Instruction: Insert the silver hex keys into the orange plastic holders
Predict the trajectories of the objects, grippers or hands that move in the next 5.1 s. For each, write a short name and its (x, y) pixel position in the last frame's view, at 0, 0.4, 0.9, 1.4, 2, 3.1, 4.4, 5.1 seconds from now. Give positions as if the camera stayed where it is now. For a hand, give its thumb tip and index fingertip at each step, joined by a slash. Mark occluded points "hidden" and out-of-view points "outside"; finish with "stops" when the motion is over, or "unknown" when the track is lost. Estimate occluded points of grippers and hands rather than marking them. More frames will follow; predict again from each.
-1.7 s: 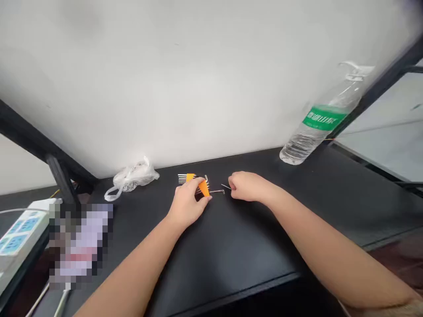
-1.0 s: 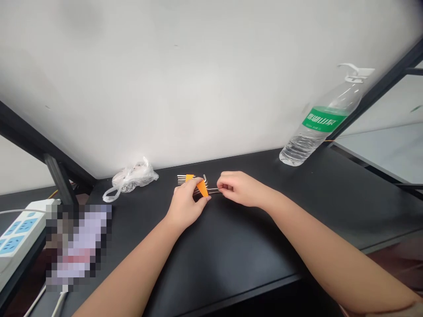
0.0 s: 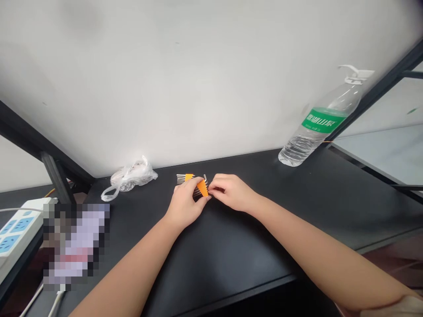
tiny silver hex key: (216, 197) (216, 197) (216, 197) (216, 197) (216, 197) (216, 197) (211, 193) (207, 195)
right hand: (214, 191)/(213, 195) (226, 188)/(225, 192) (232, 193)/(232, 194) (224, 193)/(225, 197) (225, 193)/(225, 196) (214, 192)/(212, 199) (225, 193)/(227, 198) (217, 192)/(217, 197)

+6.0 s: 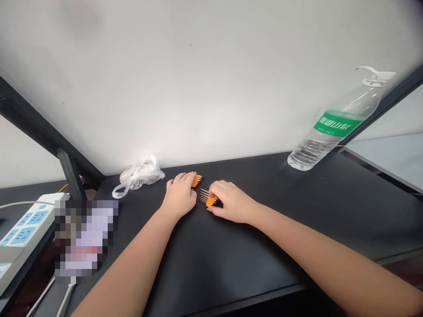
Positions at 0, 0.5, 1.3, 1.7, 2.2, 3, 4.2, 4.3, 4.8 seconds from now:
orange hex key holder: (211, 200) (230, 175) (233, 173) stops
orange hex key holder: (196, 180) (195, 186) (210, 196) (208, 195) (207, 196) (198, 191) (207, 194) (208, 194) (200, 190)
bunch of small silver hex keys: hidden hidden hidden hidden hidden (195, 197) (212, 199) (213, 199) (216, 193)
left hand: (190, 190)/(198, 174) (199, 193)/(197, 181) (213, 207)/(215, 195) (211, 205)/(211, 196) (209, 205)/(211, 197) (202, 199)/(202, 193) (211, 204)/(213, 193) (209, 204)/(212, 195) (202, 198)/(200, 194)
right hand: (211, 208)/(214, 201) (230, 187)/(227, 179) (215, 196)/(215, 190) (216, 193)/(217, 187) (217, 192)/(218, 187) (224, 185)/(227, 182) (212, 200)/(216, 205) (213, 199)/(219, 204) (222, 192)/(228, 198)

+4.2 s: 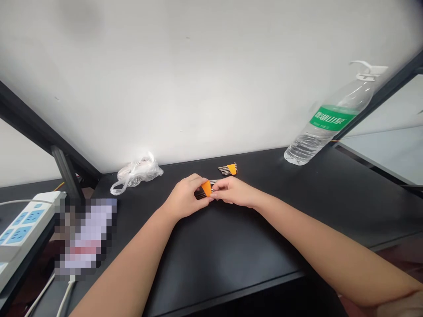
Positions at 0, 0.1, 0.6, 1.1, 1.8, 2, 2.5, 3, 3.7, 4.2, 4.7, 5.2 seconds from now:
large silver hex key: hidden hidden hidden hidden hidden hidden hidden (216, 184) (212, 176) (209, 183) (204, 175) (205, 176)
left hand: (210, 198)/(212, 188) (208, 198)/(210, 190) (201, 193)/(198, 190) (203, 195)/(201, 188) (204, 194)/(202, 187) (204, 194)/(203, 186) (204, 194)/(206, 184) (205, 194)/(206, 185) (206, 192)/(207, 183) (213, 200)/(214, 192) (204, 192)/(204, 178) (206, 193)/(207, 179)
right hand: (211, 195)/(215, 200) (212, 193)/(218, 198) (220, 187)/(227, 192) (224, 184)/(227, 190) (224, 188)/(215, 186) (224, 189)/(215, 188) (229, 185)/(229, 187) (225, 184)/(225, 185) (225, 176)/(217, 178) (220, 186)/(211, 189) (233, 188)/(232, 189) (225, 178)/(219, 181)

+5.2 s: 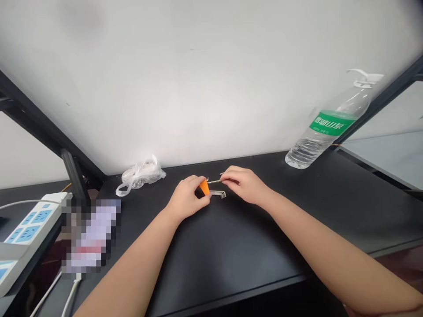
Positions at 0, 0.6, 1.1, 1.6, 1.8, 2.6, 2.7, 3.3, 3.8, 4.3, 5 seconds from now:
medium silver hex key: hidden hidden hidden hidden hidden hidden hidden hidden hidden (227, 191) (216, 189)
left hand: (208, 196)/(209, 182) (213, 200)/(210, 196) (211, 197)/(212, 187) (210, 197)/(211, 186) (210, 197)/(211, 187) (210, 197)/(211, 185) (210, 197)/(211, 186) (212, 199)/(210, 192) (212, 199)/(209, 194) (212, 198)/(210, 190) (213, 199)/(211, 195)
right hand: (227, 181)/(221, 183) (219, 189)/(216, 190) (227, 189)/(227, 192) (228, 191)/(227, 193) (227, 193)/(227, 194) (227, 185)/(226, 190) (227, 186)/(225, 190) (226, 185)/(224, 191) (223, 192)/(222, 193) (238, 198)/(238, 197) (224, 189)/(220, 194)

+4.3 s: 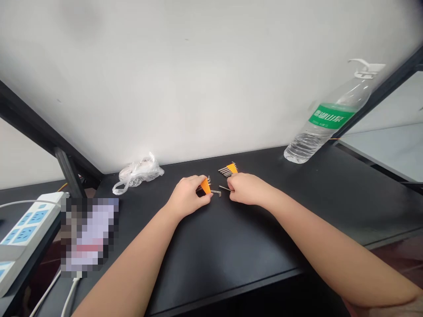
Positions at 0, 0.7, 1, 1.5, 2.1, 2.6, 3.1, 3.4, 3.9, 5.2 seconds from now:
medium silver hex key: (225, 188) (214, 186) (213, 186) hidden hidden hidden hidden hidden hidden hidden
left hand: (210, 195)/(208, 187) (211, 196)/(209, 191) (211, 195)/(208, 191) (209, 194)/(209, 181) stops
right hand: (236, 194)/(236, 193) (222, 186)/(218, 190) (217, 188)/(218, 189) (224, 190)/(223, 192) (229, 192)/(229, 192) (223, 188)/(226, 194) (225, 185)/(225, 191) (225, 183)/(223, 189) (224, 184)/(222, 190) (222, 190)/(221, 193)

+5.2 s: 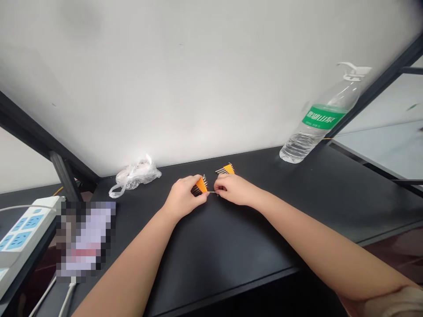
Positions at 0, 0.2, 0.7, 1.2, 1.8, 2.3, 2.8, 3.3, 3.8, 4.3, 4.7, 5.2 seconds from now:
small silver hex key: (212, 192) (213, 193) (220, 195) (222, 204) (212, 187) (212, 189) (214, 191) (214, 190) (213, 190) (213, 190) (212, 190) (209, 188)
tiny silver hex key: hidden (213, 194) (220, 196) (222, 205) (226, 203) stops
right hand: (219, 191)/(218, 194) (221, 191)/(220, 194) (232, 200)/(229, 201) (238, 208)/(233, 209) (224, 192)/(223, 193) (223, 189)/(224, 194) (224, 191)/(223, 195) (223, 190)/(223, 193) (221, 191)/(220, 193) (219, 190)/(218, 192) (215, 187)/(216, 187) (211, 187)/(213, 191)

